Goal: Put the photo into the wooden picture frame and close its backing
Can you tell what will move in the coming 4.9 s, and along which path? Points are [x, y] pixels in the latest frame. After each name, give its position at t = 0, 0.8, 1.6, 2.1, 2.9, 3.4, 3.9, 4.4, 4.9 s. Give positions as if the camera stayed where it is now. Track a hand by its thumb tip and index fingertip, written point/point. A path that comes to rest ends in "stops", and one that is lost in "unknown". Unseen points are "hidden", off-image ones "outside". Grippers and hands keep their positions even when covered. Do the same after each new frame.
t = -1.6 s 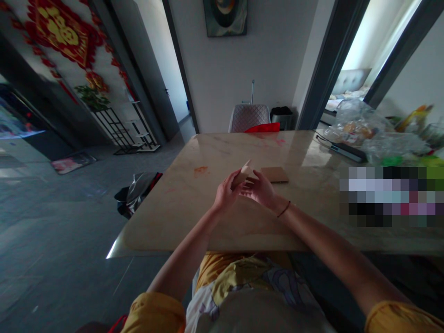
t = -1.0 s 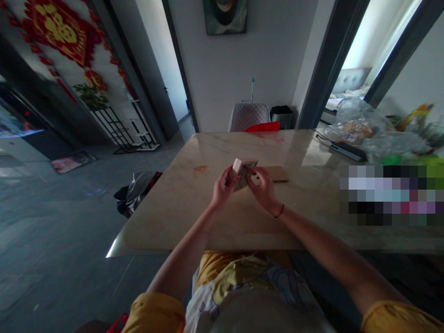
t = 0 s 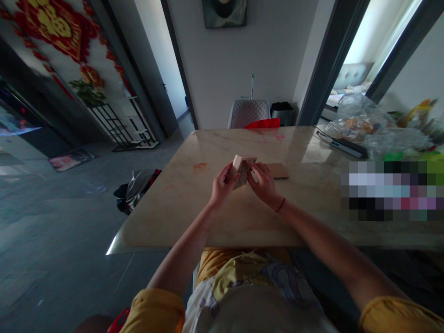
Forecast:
left hand: [239, 174]/[235, 162] [233, 170]/[230, 160] [227, 168]/[228, 159] [228, 167]/[229, 159] [238, 174]/[233, 160] [233, 170]/[228, 158] [248, 189]/[259, 177] [247, 188]/[257, 178] [240, 176]/[237, 163]
right hand: [249, 173]/[243, 163] [235, 182]/[245, 168] [254, 167]/[257, 157] [252, 167]/[253, 168] [257, 167]/[246, 172] [248, 171]/[247, 162] [273, 156]/[261, 150] [264, 164]/[256, 157] [263, 162]/[261, 159]

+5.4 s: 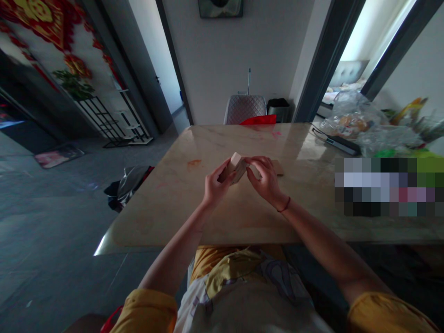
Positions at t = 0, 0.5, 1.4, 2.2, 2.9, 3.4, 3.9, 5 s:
left hand: [235, 173]/[231, 160] [235, 174]/[232, 161] [227, 168]/[220, 155] [227, 168]/[219, 155] [222, 166]/[214, 154] [237, 175]/[231, 160] [239, 178]/[234, 162] [228, 169]/[224, 156]
right hand: [248, 169]/[242, 162] [248, 169]/[243, 165] [240, 177]/[239, 170] [237, 177]/[236, 174] [240, 172]/[242, 168] [250, 159]/[246, 165] [248, 161]/[245, 167] [230, 183]/[242, 156]

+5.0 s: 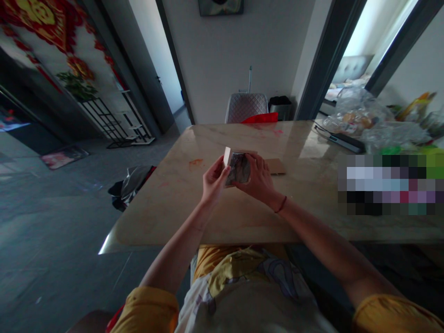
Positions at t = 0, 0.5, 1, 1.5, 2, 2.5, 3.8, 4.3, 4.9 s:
wooden picture frame: [237, 166] [236, 169] [235, 166] [234, 166] [235, 167] [220, 167] [209, 165] [252, 173] [246, 172]
photo print: [239, 168] [237, 170] [236, 166] [237, 166] [239, 167] [230, 164] [228, 159] [251, 171] [249, 178]
left hand: [230, 168]/[225, 155] [232, 168]/[227, 157] [222, 163]/[221, 155] [222, 164]/[219, 154] [226, 166]/[222, 155] [216, 163]/[212, 153] [224, 168]/[219, 155] [249, 195]/[264, 188] [248, 187]/[255, 175]
right hand: [232, 182]/[244, 155] [230, 185]/[233, 165] [249, 160]/[253, 153] [247, 165]/[246, 170] [249, 164]/[249, 173] [237, 178]/[237, 169] [239, 172]/[236, 169] unknown

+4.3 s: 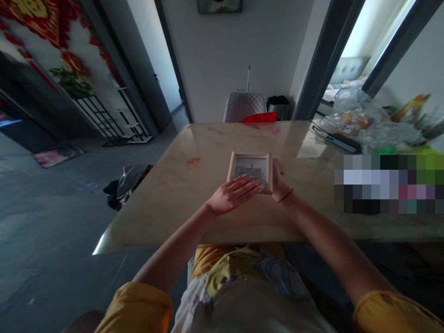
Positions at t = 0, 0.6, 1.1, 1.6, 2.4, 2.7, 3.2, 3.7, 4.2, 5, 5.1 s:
wooden picture frame: [250, 172] [244, 171] [226, 160] [222, 165] [228, 177] [225, 183] stops
photo print: [250, 170] [248, 178] [245, 177] [246, 174] [247, 175] [246, 177] [242, 181] [240, 179] [237, 180] [241, 180] [240, 180]
left hand: [247, 194]/[262, 187] [247, 186]/[253, 174] [226, 166]/[219, 153] [212, 161]/[213, 157] [218, 175]/[219, 179] [217, 177]/[218, 178] [233, 169]/[229, 160] [232, 170]/[230, 165] [229, 170]/[228, 167] [231, 175]/[227, 177] [231, 175]/[224, 178]

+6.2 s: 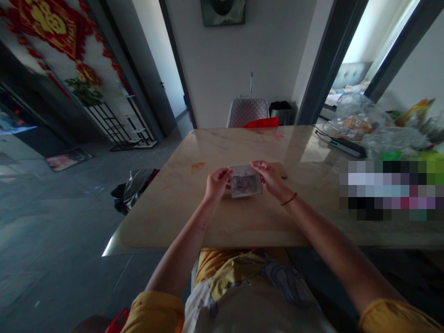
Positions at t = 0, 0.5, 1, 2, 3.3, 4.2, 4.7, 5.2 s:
wooden picture frame: [230, 186] [230, 186] [230, 186] [237, 184] [247, 185] stops
photo print: [245, 180] [235, 172] [232, 169] [237, 180] [245, 182] [245, 174] [248, 178] [247, 178]
left hand: [234, 170]/[233, 173] [222, 164]/[221, 169] [223, 173]/[220, 174] [232, 200]/[226, 173] [234, 172]/[235, 182] [237, 175]/[233, 172] [241, 180]/[234, 172] [239, 180]/[234, 171]
right hand: [252, 165]/[250, 164] [235, 155]/[239, 159] [225, 157]/[224, 154] [227, 171]/[224, 171] [243, 165]/[239, 161] [255, 167]/[253, 161] [257, 171]/[254, 166] [254, 171]/[251, 167]

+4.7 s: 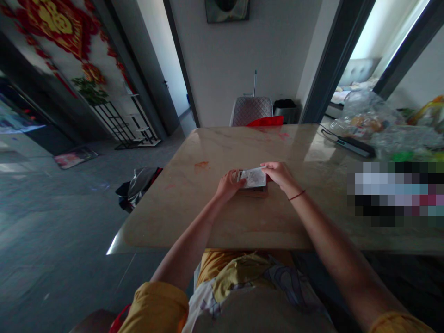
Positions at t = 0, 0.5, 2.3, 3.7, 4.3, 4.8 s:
brown backing board: [288, 170] [288, 170] [288, 170] [250, 172] [253, 177] [251, 180]

